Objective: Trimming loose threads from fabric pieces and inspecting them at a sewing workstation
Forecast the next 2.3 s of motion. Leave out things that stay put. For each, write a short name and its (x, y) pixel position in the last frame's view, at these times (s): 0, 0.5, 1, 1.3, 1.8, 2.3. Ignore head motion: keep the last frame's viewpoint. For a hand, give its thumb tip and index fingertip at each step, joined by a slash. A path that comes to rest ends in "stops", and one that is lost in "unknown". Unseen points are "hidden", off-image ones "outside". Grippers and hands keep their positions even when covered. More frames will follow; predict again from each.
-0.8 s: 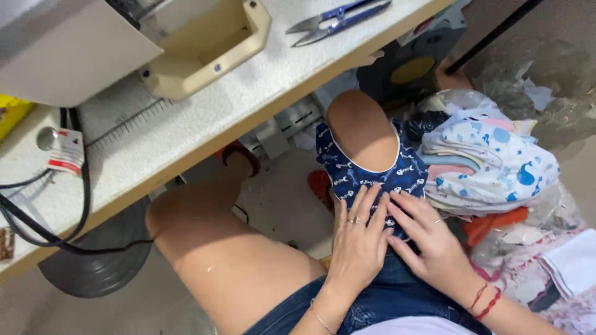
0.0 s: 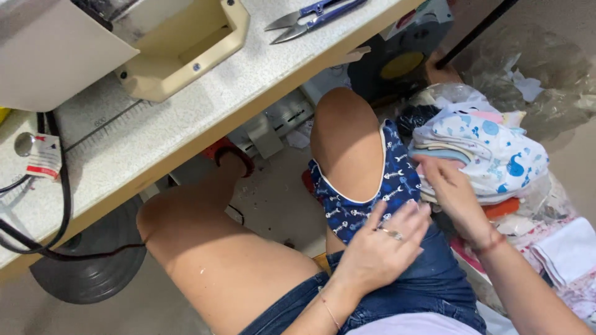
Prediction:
left hand: (421, 245)/(428, 219) (422, 249)/(435, 219) (356, 203)/(331, 177) (314, 167)/(308, 153) (293, 162)/(288, 154) (290, 160)/(291, 170)
right hand: (426, 159)/(411, 157) (391, 123)/(399, 116) (362, 232)/(387, 181) (378, 239)/(403, 187) (399, 244)/(409, 237) (410, 237)/(408, 221)

